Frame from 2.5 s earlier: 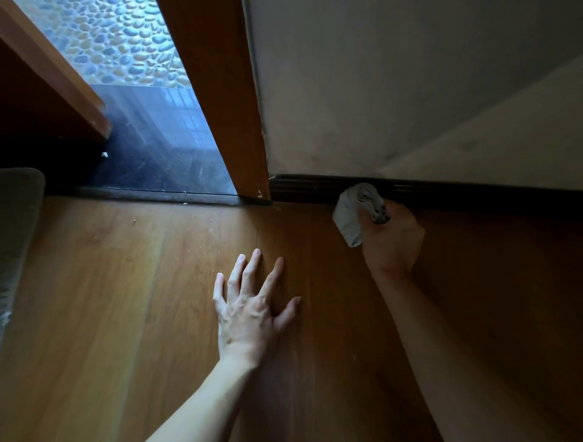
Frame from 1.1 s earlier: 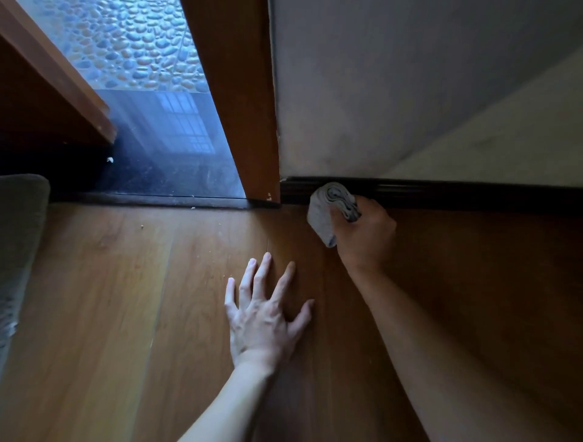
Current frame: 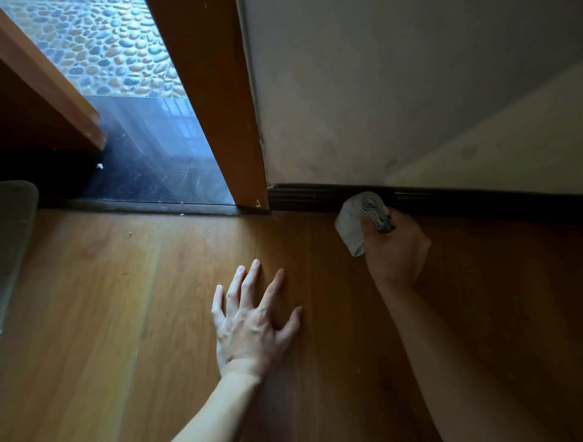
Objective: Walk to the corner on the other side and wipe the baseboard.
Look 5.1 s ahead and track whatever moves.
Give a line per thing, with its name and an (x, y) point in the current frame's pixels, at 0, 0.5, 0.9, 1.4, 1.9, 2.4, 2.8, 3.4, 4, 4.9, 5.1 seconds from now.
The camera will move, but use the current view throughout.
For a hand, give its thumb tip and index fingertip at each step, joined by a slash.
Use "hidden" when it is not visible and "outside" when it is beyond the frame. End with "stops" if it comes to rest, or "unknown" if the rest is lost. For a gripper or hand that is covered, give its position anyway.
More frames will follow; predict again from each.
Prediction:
folded gray cloth: (359, 221) (288, 216) (376, 220) (366, 219) (350, 219) (384, 220) (413, 221) (415, 221) (395, 220) (456, 223) (441, 221)
left hand: (296, 309)/(278, 273) (296, 308)/(278, 272) (323, 309)/(308, 275) (331, 310)/(315, 276) (330, 310)/(314, 276) (330, 310)/(315, 278) (328, 310)/(315, 277) (329, 309)/(315, 278) (329, 310)/(315, 279) (375, 308)/(362, 272) (375, 308)/(362, 272)
right hand: (364, 214)/(374, 217) (293, 210)/(304, 205) (384, 214)/(391, 222) (371, 214)/(382, 212) (354, 213)/(362, 213) (391, 215)/(398, 217) (422, 216)/(428, 218) (423, 217)/(429, 227) (399, 216)/(406, 215) (469, 217)/(468, 227) (449, 215)/(454, 232)

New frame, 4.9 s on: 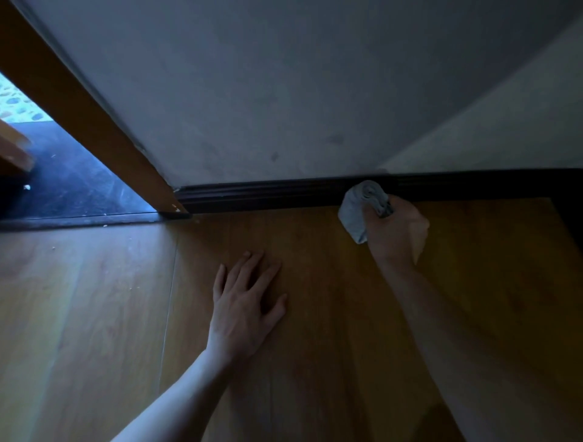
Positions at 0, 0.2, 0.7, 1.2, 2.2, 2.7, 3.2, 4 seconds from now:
folded gray cloth: (361, 209) (342, 208) (337, 209) (390, 207) (391, 207) (384, 207) (353, 208) (390, 206)
left hand: (284, 297)/(276, 264) (285, 297)/(276, 264) (286, 296)/(278, 264) (302, 291)/(294, 260) (303, 293)/(294, 262) (303, 290)/(295, 261) (302, 290)/(294, 261) (317, 280)/(309, 251)
right hand: (368, 202)/(373, 212) (349, 201)/(355, 216) (345, 205)/(349, 209) (400, 203)/(404, 214) (403, 203)/(405, 216) (395, 205)/(395, 219) (359, 203)/(364, 213) (402, 203)/(406, 210)

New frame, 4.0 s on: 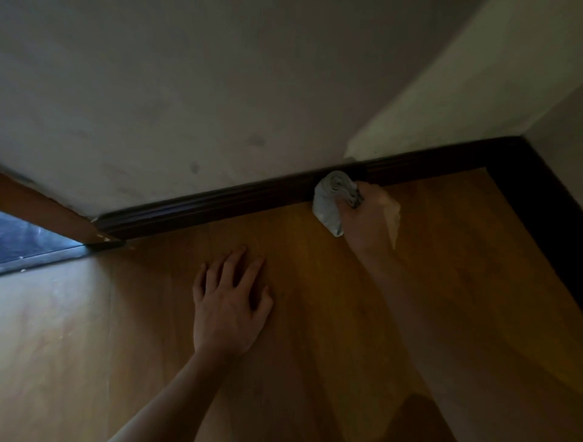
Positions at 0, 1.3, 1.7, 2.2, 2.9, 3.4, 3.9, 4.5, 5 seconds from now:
folded gray cloth: (332, 200) (371, 193) (370, 193) (400, 188) (368, 194) (388, 190) (418, 185) (418, 183) (433, 182)
left hand: (267, 289)/(258, 260) (290, 280)/(282, 252) (290, 280)/(283, 253) (291, 280)/(283, 253) (291, 283)/(283, 253) (289, 280)/(285, 256) (331, 270)/(318, 241) (326, 269)/(315, 242) (333, 264)/(321, 237)
right hand: (343, 196)/(349, 202) (381, 187)/(386, 190) (381, 189)/(387, 199) (412, 185)/(413, 197) (378, 189)/(380, 202) (395, 184)/(407, 193) (425, 179)/(440, 183) (412, 176)/(422, 172) (441, 174)/(445, 174)

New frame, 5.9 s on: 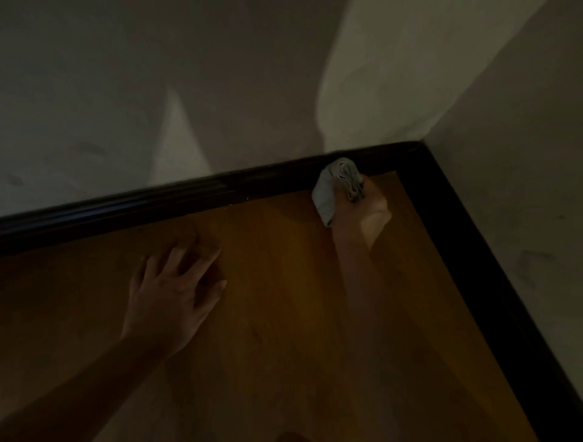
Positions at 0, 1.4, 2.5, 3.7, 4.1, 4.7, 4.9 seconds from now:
folded gray cloth: (334, 188) (320, 191) (383, 179) (297, 195) (388, 176) (393, 172) (397, 175)
left hand: (225, 286)/(218, 251) (241, 278)/(234, 246) (252, 275)/(244, 242) (256, 276)/(246, 243) (256, 275)/(247, 242) (260, 276)/(251, 247) (277, 279)/(274, 251)
right hand: (340, 180)/(345, 179) (326, 184)/(326, 194) (395, 173)/(395, 174) (301, 191)/(306, 189) (408, 179)/(394, 192) (401, 167)/(394, 175) (406, 174)/(402, 183)

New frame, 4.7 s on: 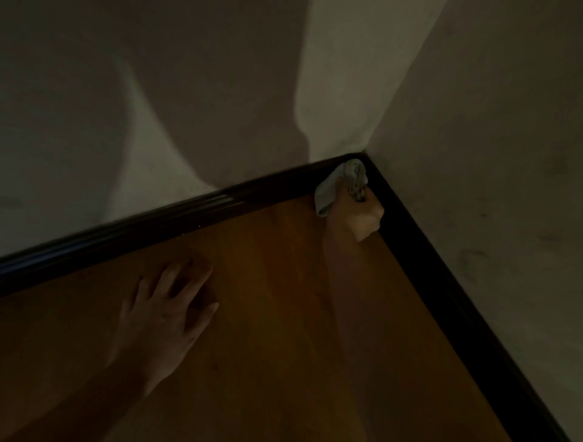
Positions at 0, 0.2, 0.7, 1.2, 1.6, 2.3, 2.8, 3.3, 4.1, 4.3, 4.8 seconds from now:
folded gray cloth: (339, 185) (342, 188) (319, 202) (385, 223) (357, 211) (363, 207) (394, 258) (392, 250) (354, 187) (379, 231) (417, 288)
left hand: (214, 305)/(206, 274) (232, 305)/(231, 275) (270, 284)/(282, 255) (276, 274)/(303, 254) stops
right hand: (346, 179)/(340, 187) (352, 185)/(347, 195) (320, 195)/(330, 197) (386, 212)/(395, 213) (362, 205)/(366, 215) (372, 210)/(372, 220) (405, 259)/(411, 271) (400, 251)/(400, 266) (360, 188)/(361, 199) (388, 238)/(383, 247) (429, 292)/(426, 308)

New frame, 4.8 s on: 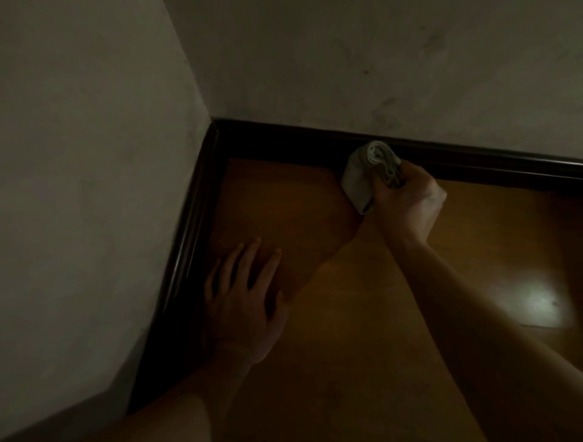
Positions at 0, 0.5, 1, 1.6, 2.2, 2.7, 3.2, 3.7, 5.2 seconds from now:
folded gray cloth: (368, 174) (369, 175) (298, 166) (347, 173) (400, 179) (378, 176) (357, 174) (428, 182) (471, 189)
left hand: (279, 295)/(275, 252) (280, 295)/(275, 253) (278, 295)/(275, 253) (278, 296)/(276, 253) (306, 282)/(298, 246) (307, 284)/(298, 246) (307, 283)/(296, 245) (311, 284)/(298, 246) (414, 284)/(385, 237)
right hand: (379, 168)/(386, 179) (381, 169)/(388, 178) (307, 161)/(317, 158) (353, 161)/(362, 171) (413, 170)/(417, 177) (387, 165)/(394, 176) (368, 167)/(377, 174) (444, 174)/(445, 179) (488, 179)/(490, 192)

